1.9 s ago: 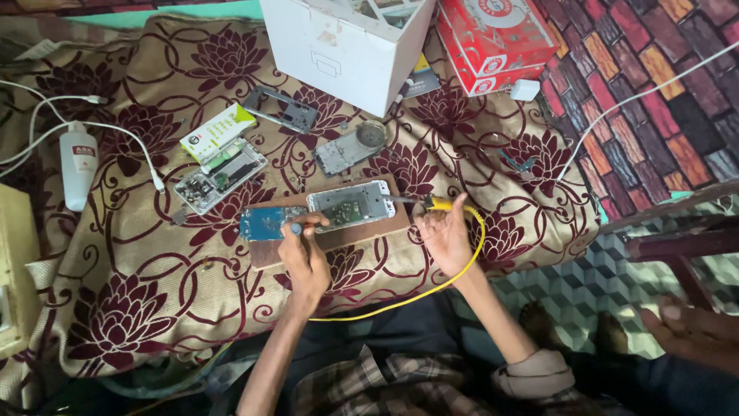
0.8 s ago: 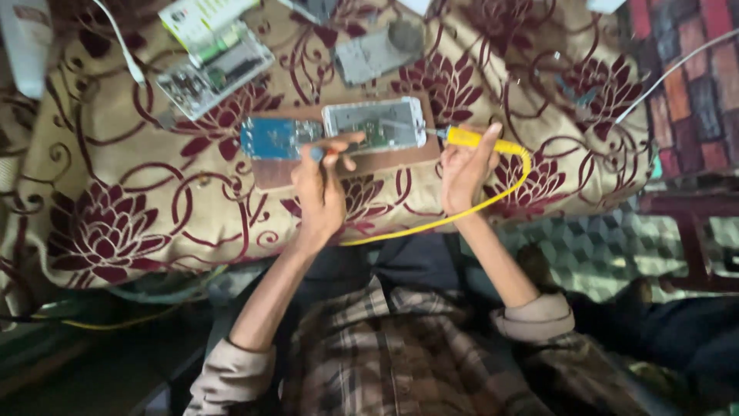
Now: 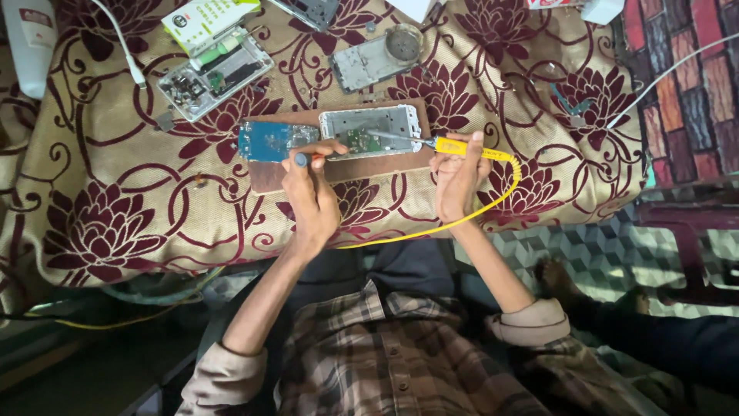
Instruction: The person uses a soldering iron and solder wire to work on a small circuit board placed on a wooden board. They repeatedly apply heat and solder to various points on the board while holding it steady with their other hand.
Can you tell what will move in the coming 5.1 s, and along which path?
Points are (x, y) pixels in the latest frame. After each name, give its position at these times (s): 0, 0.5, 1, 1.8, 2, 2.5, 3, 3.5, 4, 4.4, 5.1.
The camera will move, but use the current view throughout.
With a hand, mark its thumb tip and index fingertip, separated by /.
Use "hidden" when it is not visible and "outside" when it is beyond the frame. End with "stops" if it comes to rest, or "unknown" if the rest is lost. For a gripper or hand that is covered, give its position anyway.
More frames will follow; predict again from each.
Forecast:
yellow soldering iron: (448, 146) (435, 146) (436, 146) (435, 148) (440, 147) (437, 148) (475, 105) (430, 66) (442, 68) stops
gray and orange screwdriver: (308, 159) (306, 160) (306, 158) (308, 157) (309, 159) (310, 160) (311, 162) (311, 168) (320, 168) (325, 162) (328, 157)
left hand: (313, 158)/(325, 150) (311, 159)/(323, 150) (311, 159)/(319, 142) (313, 153)/(326, 153) (316, 155)/(327, 152) (315, 156)/(327, 151) (317, 160)/(329, 157) (316, 172)/(327, 162) (322, 168)/(334, 161) (328, 160)/(341, 155) (333, 155)/(342, 152)
right hand: (483, 136)/(452, 138) (466, 138)/(439, 138) (463, 139)/(438, 139) (460, 140)/(436, 141) (467, 140)/(441, 139) (464, 142)/(440, 140) (495, 110)/(482, 103) (445, 62)/(434, 71) (457, 58)/(447, 65) (452, 54)/(443, 65) (453, 54)/(442, 54)

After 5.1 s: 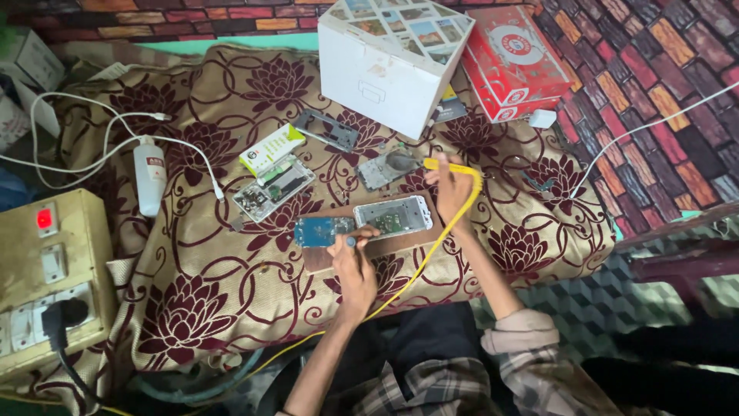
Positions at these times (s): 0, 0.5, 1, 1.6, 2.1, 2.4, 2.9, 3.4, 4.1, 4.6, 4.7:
yellow soldering iron: (432, 163) (467, 200) (454, 213) (450, 206) (440, 228) (446, 228) (446, 235) stops
gray and orange screwdriver: (354, 240) (333, 244) (314, 246) (320, 245) (331, 246) (332, 246) (337, 245) stops
left hand: (358, 239)/(366, 235) (334, 242)/(345, 239) (324, 240)/(327, 237) (330, 242)/(335, 237) (333, 247)/(344, 239) (339, 244)/(345, 241) (341, 241)/(349, 239) stops
right hand: (442, 155)/(433, 156) (500, 194)/(466, 202) (480, 210)/(453, 217) (475, 201)/(453, 214) (457, 220)/(441, 221) (462, 225)/(448, 226) (462, 228)/(449, 230) (465, 229)/(453, 233) stops

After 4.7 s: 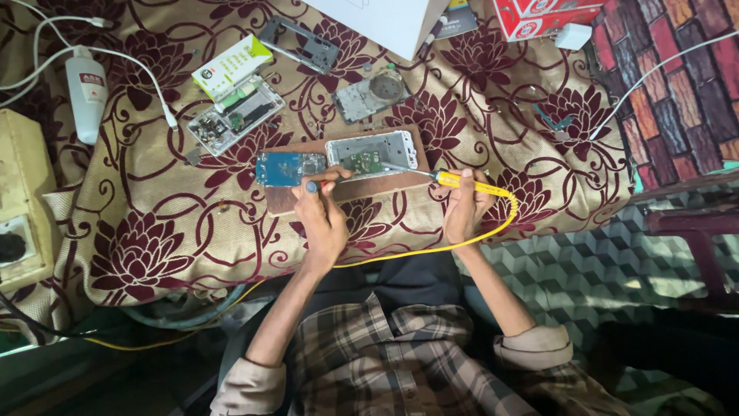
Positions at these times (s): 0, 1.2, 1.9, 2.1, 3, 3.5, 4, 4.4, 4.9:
yellow soldering iron: (448, 179) (451, 180) (451, 178) (450, 178) (439, 155) (433, 143) (460, 152) (435, 92) (415, 96)
right hand: (469, 173)/(455, 175) (471, 174)/(458, 175) (473, 172)/(458, 174) (472, 173)/(457, 175) (449, 144)/(452, 159) (441, 128)/(447, 149) (475, 149)/(468, 155) (446, 93)/(443, 99) (424, 93)/(420, 100)

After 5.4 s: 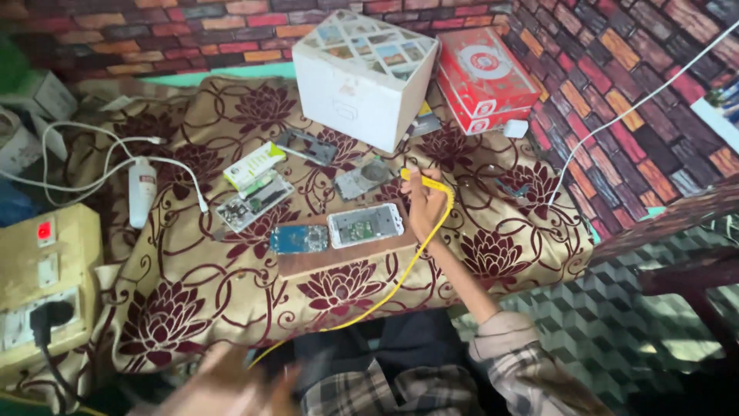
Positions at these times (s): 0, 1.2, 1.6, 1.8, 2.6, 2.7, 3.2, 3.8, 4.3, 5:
yellow soldering iron: (406, 174) (404, 171) (396, 172) (399, 172) (435, 222) (432, 225) (437, 226) (437, 227) (426, 233) (427, 239)
gray and orange screwdriver: hidden (324, 245) (325, 248) (325, 249) (365, 269) (433, 336) (325, 245) (327, 232) (313, 243) (310, 249)
left hand: (203, 396)/(217, 369) (327, 242)/(336, 241) (327, 244)/(335, 243) (328, 243)/(336, 243) (346, 266)/(360, 274) (387, 298)/(404, 310) (327, 235)/(338, 238) (332, 228)/(341, 228) (320, 239)/(326, 237) (317, 245)/(324, 242)
right hand: (414, 169)/(413, 174) (402, 166)/(409, 176) (399, 166)/(403, 177) (401, 166)/(404, 175) (455, 217)/(433, 214) (453, 220)/(431, 217) (459, 219)/(436, 221) (463, 225)/(435, 223) (436, 234)/(425, 228) (442, 231)/(432, 236)

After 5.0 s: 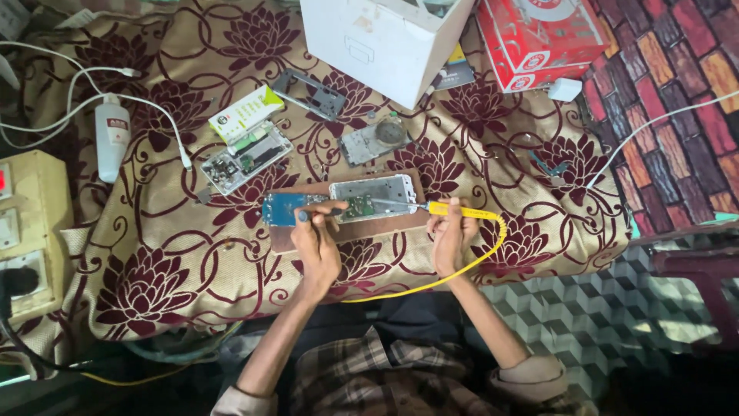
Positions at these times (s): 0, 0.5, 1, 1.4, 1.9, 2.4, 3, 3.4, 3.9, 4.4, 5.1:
yellow soldering iron: (439, 208) (444, 206) (441, 213) (436, 216) (441, 212) (435, 210) (404, 189) (403, 179) (394, 190) (420, 188) (428, 191)
right hand: (457, 201)/(444, 205) (461, 200)/(448, 204) (459, 205)/(451, 209) (455, 207)/(443, 212) (459, 204)/(446, 211) (446, 200)/(443, 214) (385, 185)/(394, 193) (381, 175)/(390, 175) (388, 180)/(391, 181) (421, 173)/(427, 191) (432, 174)/(437, 192)

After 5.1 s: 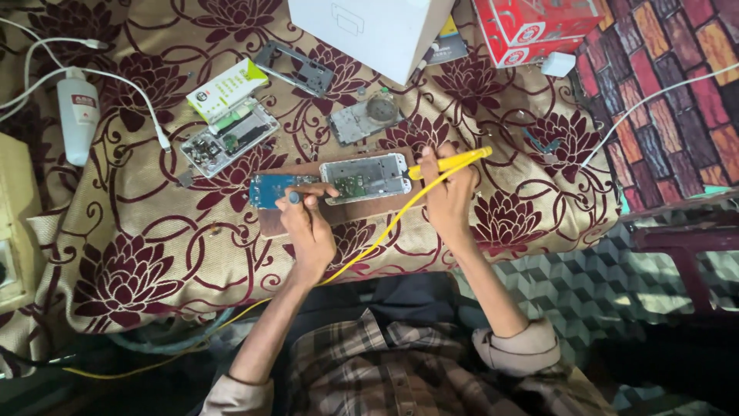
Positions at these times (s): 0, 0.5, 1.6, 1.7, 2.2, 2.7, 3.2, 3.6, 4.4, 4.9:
yellow soldering iron: (420, 171) (415, 178) (417, 194) (417, 197) (420, 206) (427, 206) (418, 207) (405, 208) (408, 207) (441, 199)
gray and orange screwdriver: (300, 196) (302, 195) (308, 193) (306, 193) (306, 197) (309, 197) (313, 197) (316, 198) (314, 201) (310, 201)
left hand: (305, 194)/(319, 197) (307, 193)/(320, 194) (315, 191)/(324, 193) (315, 193)/(325, 192) (316, 195)/(326, 196) (319, 196)/(328, 196) stops
right hand: (424, 154)/(429, 172) (422, 168)/(420, 177) (435, 193)/(422, 189) (434, 196)/(420, 191) (436, 206)/(428, 200) (445, 204)/(432, 202) (433, 202)/(428, 203) (414, 201)/(420, 213) (421, 203)/(418, 212) (462, 190)/(446, 199)

